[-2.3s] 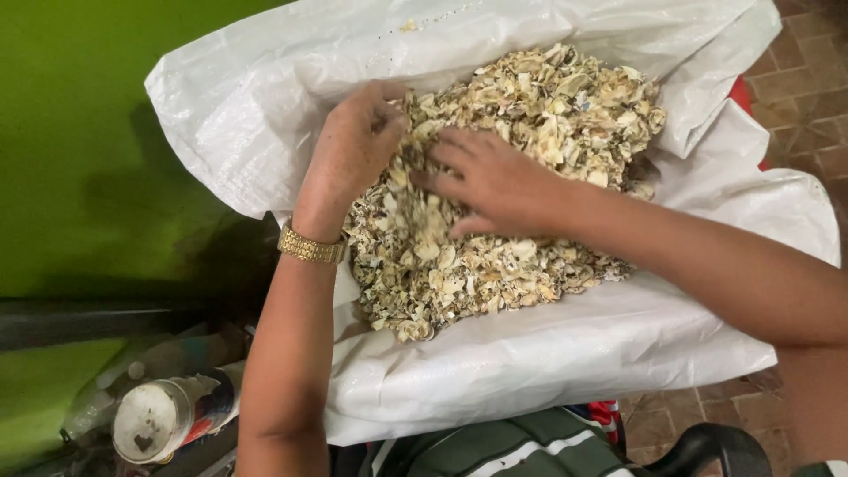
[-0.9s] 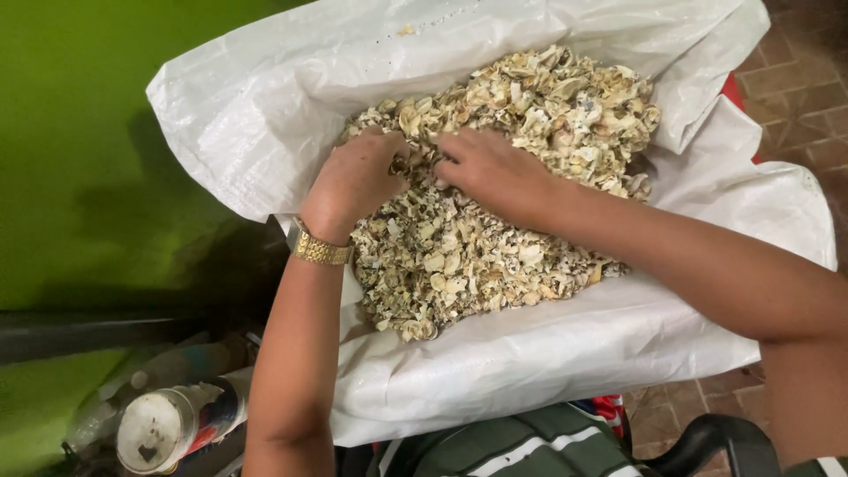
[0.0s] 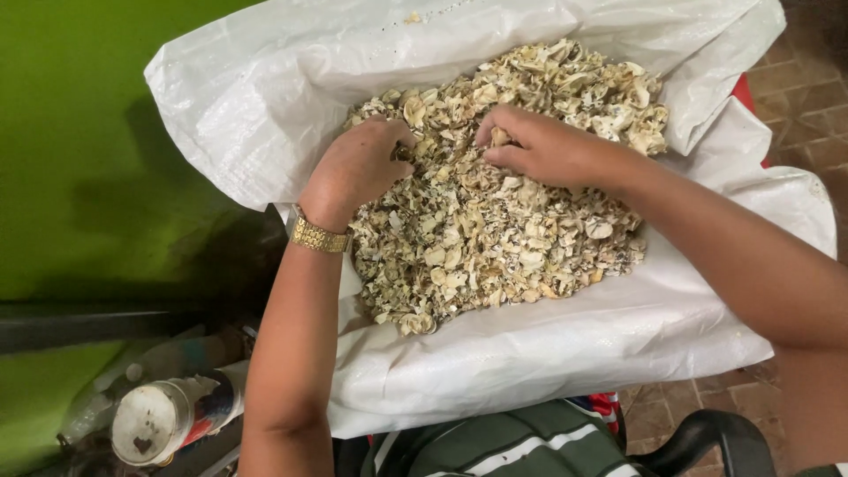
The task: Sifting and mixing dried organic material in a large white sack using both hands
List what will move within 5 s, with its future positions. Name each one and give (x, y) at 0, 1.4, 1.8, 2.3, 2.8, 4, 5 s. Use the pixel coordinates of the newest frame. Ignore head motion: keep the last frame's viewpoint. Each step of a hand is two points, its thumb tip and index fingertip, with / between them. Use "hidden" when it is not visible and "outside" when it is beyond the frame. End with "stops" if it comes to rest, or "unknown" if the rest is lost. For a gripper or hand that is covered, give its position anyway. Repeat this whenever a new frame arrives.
left hand: (406, 171)/(411, 152) (407, 166)/(412, 151) (411, 165)/(410, 157) (411, 165)/(411, 157) (410, 172)/(412, 156) (457, 146)/(457, 135) (456, 152)/(456, 152)
right hand: (490, 150)/(482, 146) (494, 152)/(498, 161) (477, 147)/(521, 172) (493, 142)/(510, 158) (480, 166)/(503, 156) (468, 146)/(461, 147) (477, 142)/(467, 163)

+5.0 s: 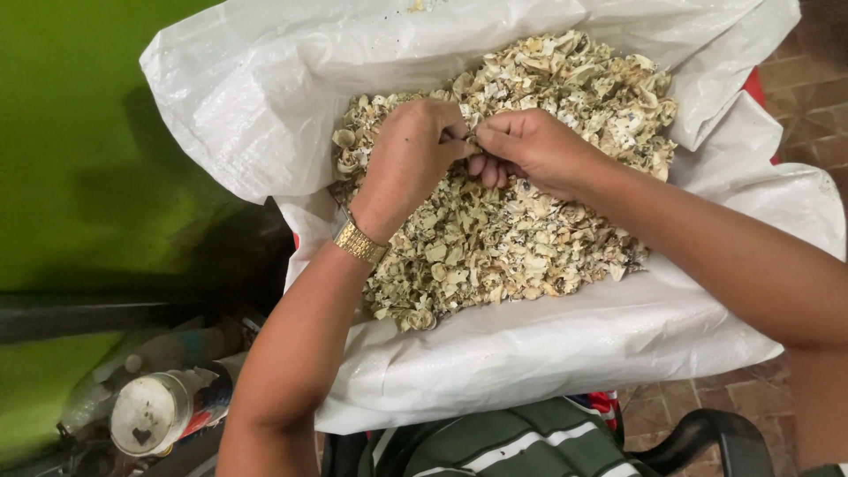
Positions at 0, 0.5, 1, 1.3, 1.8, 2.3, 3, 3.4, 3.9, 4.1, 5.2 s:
small dried flake: (472, 138) (479, 128) (475, 121) (488, 121) (476, 122) (484, 119) hidden hidden hidden hidden hidden
left hand: (463, 146)/(462, 145) (475, 143)/(471, 139) (470, 121)/(467, 143) (500, 136)/(486, 148) (475, 129)/(477, 156) (483, 130)/(478, 157) (397, 179)/(393, 182) (385, 191)/(391, 191) (384, 194)/(393, 200) (388, 202)/(394, 195) (441, 146)/(442, 130)
right hand: (484, 135)/(473, 156) (491, 124)/(490, 153) (481, 130)/(476, 131) (497, 110)/(500, 128) (482, 120)/(488, 135) (491, 113)/(493, 140) (476, 153)/(501, 177) (496, 140)/(493, 145) (460, 164)/(445, 160) (472, 159)/(456, 160) (479, 148)/(469, 153)

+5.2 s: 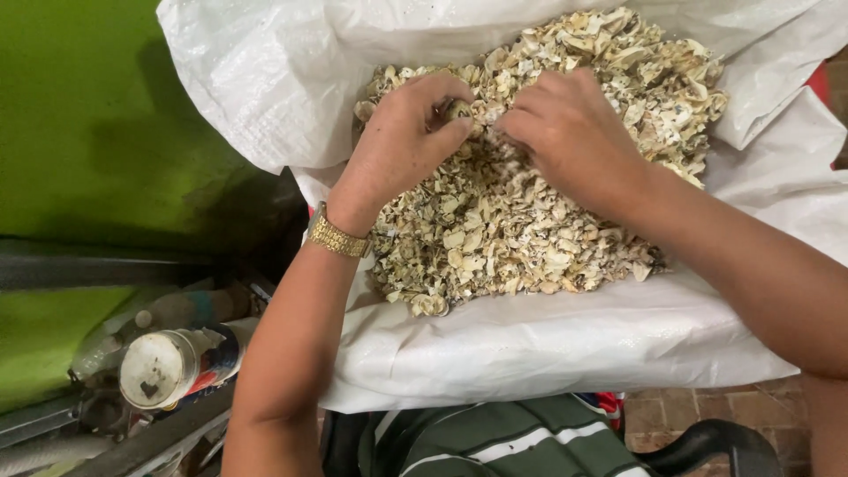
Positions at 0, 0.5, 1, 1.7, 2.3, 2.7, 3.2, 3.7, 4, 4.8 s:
pile of dried pale flakes: (530, 166) (531, 167) (531, 167) (531, 167) (531, 167) (531, 167) (536, 157) (537, 161) (546, 153) (531, 171)
small dried flake: hidden (497, 119) (493, 116) (496, 112) (500, 102) hidden hidden hidden hidden hidden
left hand: (472, 126)/(474, 109) (500, 123)/(488, 127) (494, 123)/(489, 127) (486, 107)/(493, 136) (493, 93)/(514, 147) (449, 77)/(458, 120) (464, 93)/(483, 98) (433, 61)/(449, 90) (431, 58)/(447, 100) (430, 65)/(443, 84)
right hand: (511, 132)/(500, 136) (491, 137)/(497, 129) (488, 136)/(486, 102) (488, 124)/(507, 131) (500, 110)/(513, 134) (498, 131)/(507, 144) (448, 286)/(432, 287) (486, 193)/(461, 183) (489, 295)/(438, 255) (495, 172)/(514, 158)

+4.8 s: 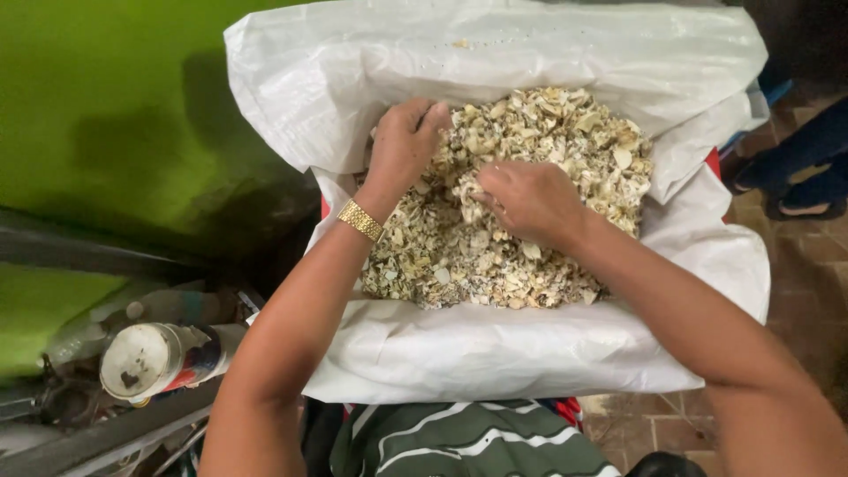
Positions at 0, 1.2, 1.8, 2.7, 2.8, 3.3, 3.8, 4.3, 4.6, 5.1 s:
long pale dried flake: hidden hidden hidden hidden hidden hidden (523, 125) (527, 149) (542, 130) hidden
left hand: (436, 108)/(444, 124) (512, 131)/(512, 124) (474, 106)/(482, 105) (535, 152)/(534, 127) (531, 145)/(533, 129) (525, 142)/(515, 147) (520, 140)/(519, 161) (523, 125)/(522, 180) (543, 143)/(544, 162) (492, 125)/(481, 142)
right hand: (477, 198)/(493, 189) (416, 269)/(404, 262) (470, 178)/(471, 181) (546, 136)/(528, 133) (536, 143)/(522, 130) (544, 135)/(542, 145) (536, 135)/(528, 134) (530, 156)/(531, 161) (540, 143)/(534, 154) (512, 165)/(512, 166)

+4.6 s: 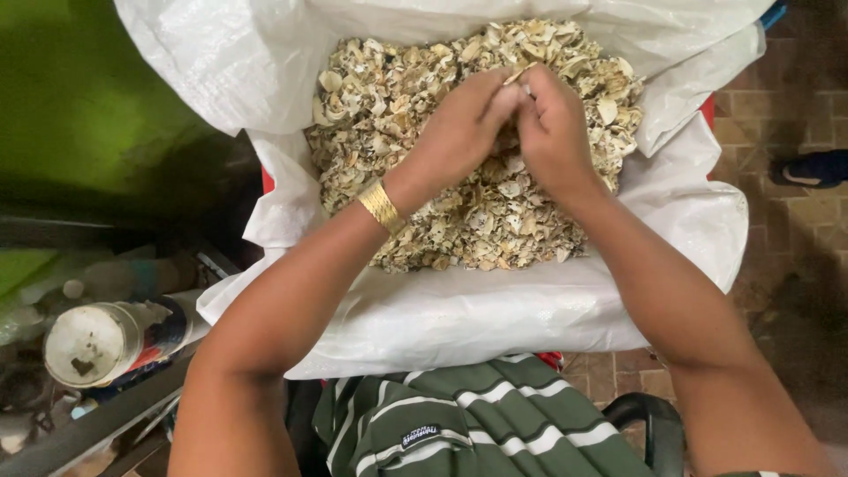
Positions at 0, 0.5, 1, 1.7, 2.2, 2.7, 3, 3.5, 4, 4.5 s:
left hand: (521, 93)/(521, 116) (460, 66)/(448, 88) (461, 70)/(457, 99) (458, 71)/(454, 83) (490, 57)/(452, 97) (459, 69)/(450, 83) (492, 68)/(444, 91) (455, 78)/(465, 98) (464, 82)/(461, 92) (466, 85)/(447, 74)
right hand: (516, 92)/(509, 105) (484, 120)/(483, 120) (466, 232)/(409, 224) (537, 115)/(509, 110) (490, 125)/(503, 117) (535, 110)/(492, 74) (517, 98)/(509, 111) (527, 107)/(498, 76) (550, 119)/(502, 79) (488, 118)/(494, 107)

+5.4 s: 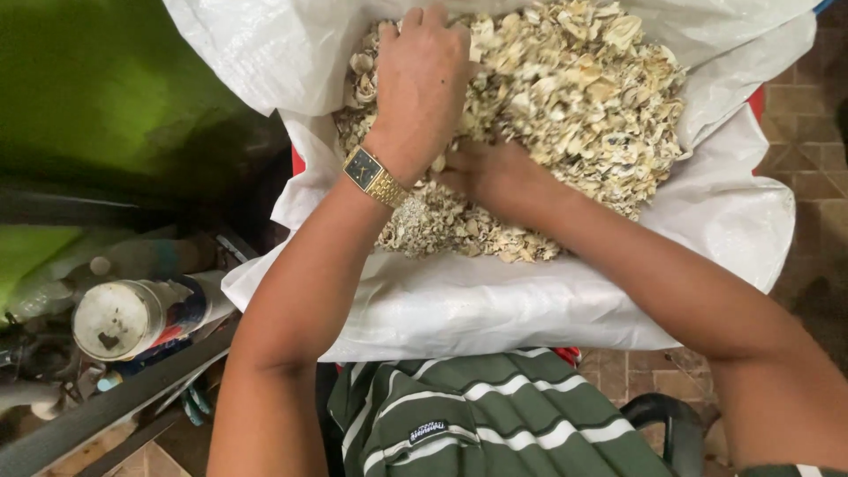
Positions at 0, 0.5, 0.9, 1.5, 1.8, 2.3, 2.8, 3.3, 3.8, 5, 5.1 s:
left hand: (481, 73)/(451, 60) (481, 77)/(453, 64) (487, 77)/(454, 69) (476, 76)/(455, 70) (463, 70)/(451, 67) (485, 81)/(450, 69) (475, 70)/(451, 75) (479, 80)/(446, 68) stops
right hand: (485, 195)/(442, 187) (454, 254)/(420, 235) (457, 156)/(462, 165) (494, 136)/(505, 124) (535, 126)/(483, 106) (471, 216)/(442, 202) (474, 168)/(476, 164) (471, 167)/(459, 165) (394, 243)/(372, 252) (485, 147)/(485, 151) (473, 167)/(468, 145)

